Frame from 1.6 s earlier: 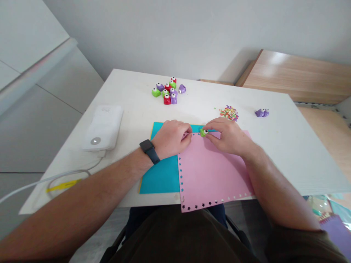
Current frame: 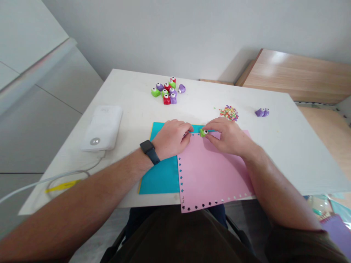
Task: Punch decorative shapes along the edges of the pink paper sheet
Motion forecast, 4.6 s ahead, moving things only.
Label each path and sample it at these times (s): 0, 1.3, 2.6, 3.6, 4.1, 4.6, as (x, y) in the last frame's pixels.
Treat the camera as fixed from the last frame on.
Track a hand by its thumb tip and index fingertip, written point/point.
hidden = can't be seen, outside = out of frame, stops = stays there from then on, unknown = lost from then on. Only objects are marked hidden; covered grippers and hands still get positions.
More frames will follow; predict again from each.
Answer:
left hand: (190, 134)/(192, 133) (190, 135)/(193, 132) (196, 138)/(205, 129) stops
right hand: (208, 136)/(202, 133) (208, 135)/(203, 133) (209, 134)/(204, 134) (210, 136)/(205, 138) stops

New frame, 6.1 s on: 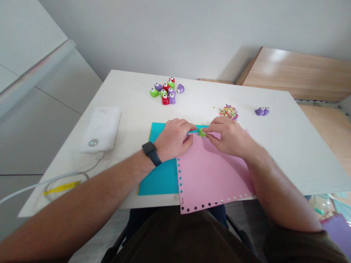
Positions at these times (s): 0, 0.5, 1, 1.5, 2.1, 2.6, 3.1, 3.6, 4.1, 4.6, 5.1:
green craft punch: (202, 133) (204, 129) (206, 125) (209, 127) (213, 129) (212, 130) stops
left hand: (191, 136)/(196, 132) (192, 136)/(194, 135) (192, 137)/(195, 136) (192, 139)/(194, 140) stops
right hand: (208, 135)/(204, 135) (205, 133)/(202, 129) (208, 128)/(206, 124) (210, 128)/(209, 126) (214, 131)/(214, 128) (203, 133)/(200, 131) stops

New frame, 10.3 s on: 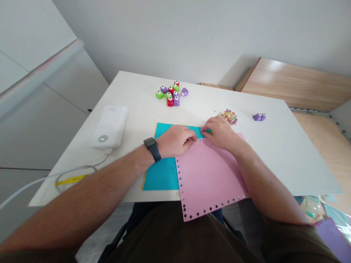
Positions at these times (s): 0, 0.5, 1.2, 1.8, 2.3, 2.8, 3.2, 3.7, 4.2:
right hand: (203, 132)/(202, 134) (204, 132)/(203, 134) (209, 133)/(201, 135) (212, 133)/(204, 136) (210, 132)/(202, 131) (209, 130)/(201, 129) (212, 127)/(205, 127) (226, 114)/(222, 121) (219, 120)/(219, 124)

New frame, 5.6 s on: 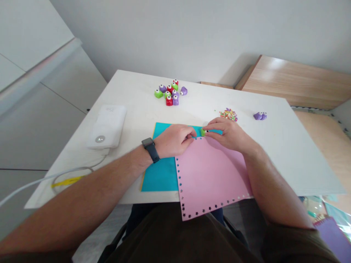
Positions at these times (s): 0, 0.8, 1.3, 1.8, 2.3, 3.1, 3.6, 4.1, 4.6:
left hand: (193, 139)/(196, 138) (192, 139)/(195, 138) (192, 139)/(195, 138) (192, 139)/(195, 138) (192, 139)/(196, 138) (193, 139)/(200, 136) (199, 144)/(207, 135) (197, 142)/(208, 136) (196, 143)/(207, 137)
right hand: (206, 133)/(201, 132) (206, 135)/(202, 133) (207, 137)/(203, 136) (208, 137)/(204, 136) (210, 136)/(205, 136) (210, 140)/(208, 144) stops

